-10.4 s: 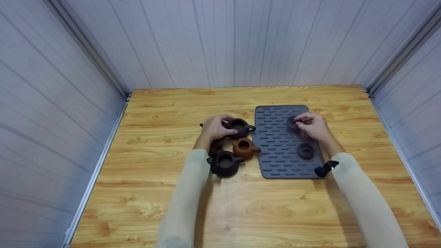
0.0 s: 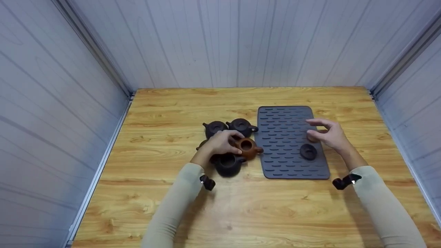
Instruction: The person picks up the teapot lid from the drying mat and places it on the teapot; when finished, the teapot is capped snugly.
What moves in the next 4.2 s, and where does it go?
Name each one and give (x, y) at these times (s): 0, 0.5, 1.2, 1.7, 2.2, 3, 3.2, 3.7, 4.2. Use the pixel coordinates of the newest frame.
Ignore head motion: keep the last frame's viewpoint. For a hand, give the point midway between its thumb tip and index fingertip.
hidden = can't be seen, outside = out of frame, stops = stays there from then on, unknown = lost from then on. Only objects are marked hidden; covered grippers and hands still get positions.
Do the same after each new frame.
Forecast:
reddish-brown teapot lid: (312, 137) (312, 137) (313, 136) (313, 136) (313, 136) (315, 132) (315, 132) (309, 132) (304, 133)
right hand: (305, 125) (315, 129) (313, 132) (312, 132) (312, 132) (314, 129) (315, 129) (308, 130) (302, 130)

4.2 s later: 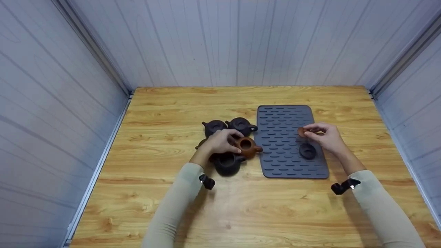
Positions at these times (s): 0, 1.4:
reddish-brown teapot lid: (303, 132) (276, 140)
right hand: (302, 129) (274, 136)

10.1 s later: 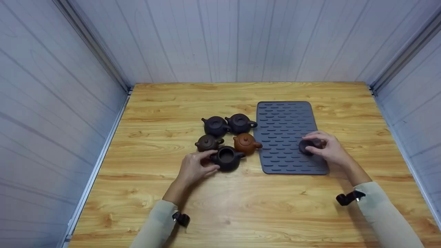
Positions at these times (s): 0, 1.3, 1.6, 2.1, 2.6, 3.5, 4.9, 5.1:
dark round teapot lid: (307, 146) (307, 146) (308, 146) (307, 145) (301, 147) (280, 148) (237, 146) (233, 146)
right hand: (302, 142) (304, 144) (305, 144) (305, 142) (299, 145) (277, 147) (234, 144) (230, 144)

